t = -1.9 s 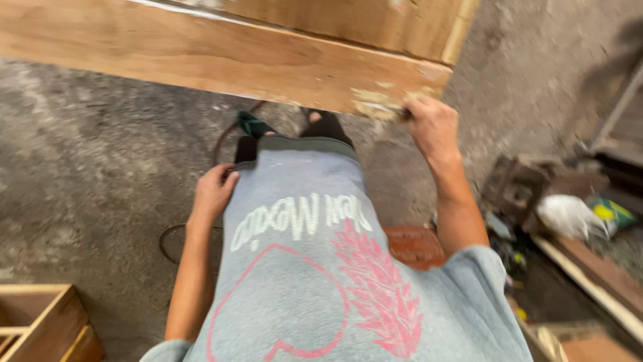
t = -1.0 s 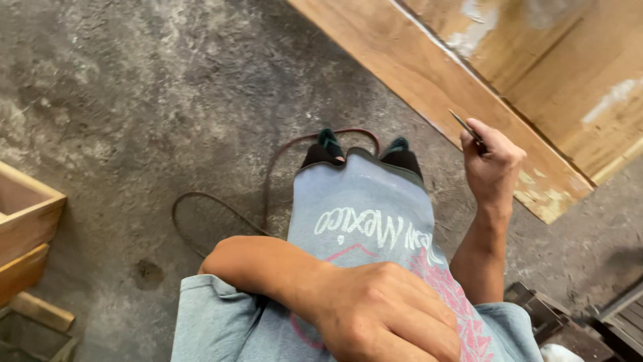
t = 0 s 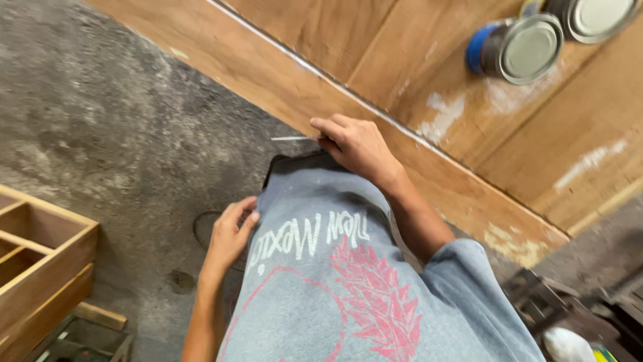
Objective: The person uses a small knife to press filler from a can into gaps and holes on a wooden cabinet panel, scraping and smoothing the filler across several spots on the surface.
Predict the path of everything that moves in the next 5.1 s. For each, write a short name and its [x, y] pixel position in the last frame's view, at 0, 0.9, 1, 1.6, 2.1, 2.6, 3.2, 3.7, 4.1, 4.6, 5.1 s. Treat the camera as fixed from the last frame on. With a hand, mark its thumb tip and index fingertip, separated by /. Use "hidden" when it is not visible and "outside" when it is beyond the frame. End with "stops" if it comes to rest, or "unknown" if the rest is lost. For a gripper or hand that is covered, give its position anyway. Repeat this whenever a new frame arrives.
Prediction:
small knife with dark handle: [305, 139] [376, 105] [372, 108] [307, 118] [315, 118] [313, 92] [299, 40] [316, 38] outside outside outside
left hand: [258, 219]/[256, 204] [224, 331]/[223, 322] [209, 330]/[205, 321] [120, 309]/[132, 294] [131, 236]/[145, 221] [194, 95]/[209, 93] [204, 53]/[209, 50] [210, 15]/[203, 21] outside outside outside
right hand: [320, 142]/[315, 124] [371, 107]/[375, 88] [370, 113]/[372, 92] [306, 113]/[308, 98] [306, 112]/[317, 100] [297, 79]/[305, 84] [279, 37]/[282, 29] [294, 36]/[300, 32] outside outside outside

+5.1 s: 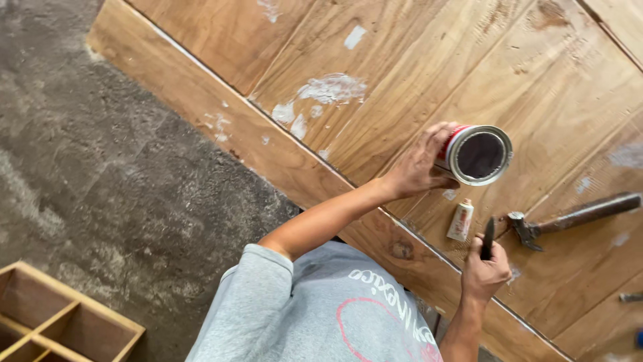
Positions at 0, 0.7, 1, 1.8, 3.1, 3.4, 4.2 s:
small knife with dark handle: [487, 239] [480, 243] [454, 222] [418, 230] [412, 163] [430, 122] [501, 89]
open metal can of filler: [474, 154] [386, 179] [370, 198] [346, 212] outside outside outside
left hand: [456, 185]/[451, 124] [386, 208]/[367, 152] [369, 211]/[341, 163] [344, 224]/[320, 169] [329, 14]/outside outside [316, 3]/outside
right hand: [478, 238]/[482, 237] [472, 259]/[487, 247] [452, 245]/[463, 226] [412, 248]/[426, 229] [402, 174]/[423, 166] [420, 137]/[437, 126] [489, 104]/[499, 96]

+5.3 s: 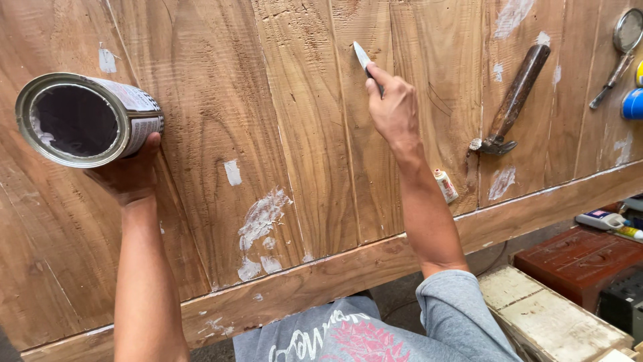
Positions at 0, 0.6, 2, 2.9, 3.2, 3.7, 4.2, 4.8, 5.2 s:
small knife with dark handle: [366, 63] [375, 54] [363, 69] [363, 61] [367, 62] [364, 64] [362, 62] [362, 59] [362, 66]
left hand: [161, 140]/[92, 122] [160, 137]/[89, 121] [163, 135]/[97, 121] [167, 133]/[109, 119] [170, 135]/[112, 120] [167, 135]/[105, 119] [166, 134]/[105, 119] [163, 129]/[92, 114] [162, 128]/[95, 116]

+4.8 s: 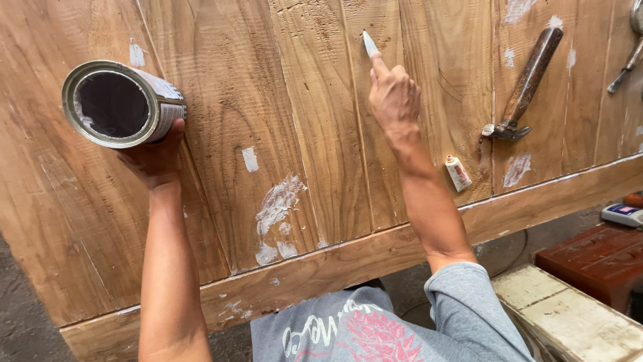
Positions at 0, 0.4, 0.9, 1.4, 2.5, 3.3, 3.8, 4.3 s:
small knife with dark handle: [373, 51] [373, 58] [373, 61] [374, 64] [383, 70] [329, 108] [331, 109] [335, 102]
open metal can of filler: [122, 105] [119, 106] [123, 106] [121, 109] [130, 98] [140, 88] [146, 84] [155, 86]
left hand: [185, 123]/[121, 110] [183, 122]/[123, 112] [186, 124]/[127, 111] [184, 123]/[128, 112] [192, 114]/[115, 105] [198, 114]/[112, 106] [204, 106]/[114, 102] [211, 102]/[117, 95]
right hand: [374, 71]/[377, 53] [376, 71]/[380, 56] [362, 82]/[355, 68] [372, 87]/[378, 68] [376, 90]/[385, 66] [336, 119]/[336, 101] [335, 119]/[335, 98] [337, 121]/[339, 95]

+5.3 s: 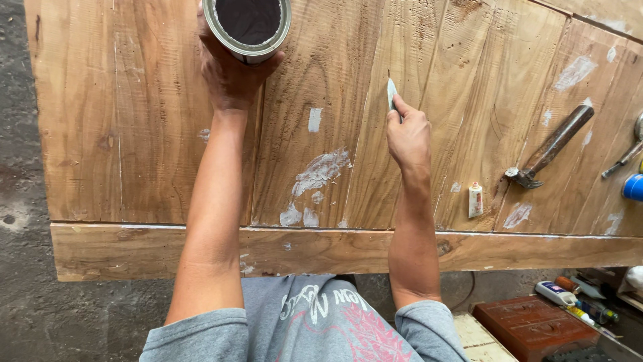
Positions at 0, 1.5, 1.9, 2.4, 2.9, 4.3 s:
open metal can of filler: [246, 22] [241, 23] [242, 24] [240, 23] [239, 23] [230, 25]

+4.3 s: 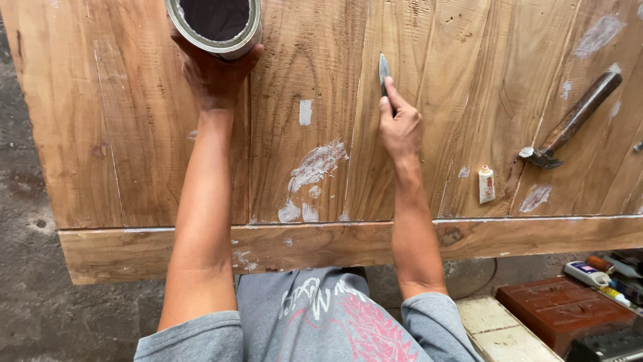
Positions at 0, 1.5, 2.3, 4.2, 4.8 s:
small knife with dark handle: [385, 78] [393, 73] [391, 84] [414, 74] [413, 73]
open metal can of filler: [214, 19] [212, 23] [217, 31] [234, 49] [236, 49]
left hand: [263, 50]/[177, 7] [261, 45]/[172, 3] [262, 46]/[176, 6] [263, 42]/[215, 26] [266, 42]/[214, 27]
right hand: [386, 101]/[391, 81] [388, 89]/[405, 65] [390, 102]/[400, 76] [414, 90]/[418, 70] [422, 84]/[423, 69]

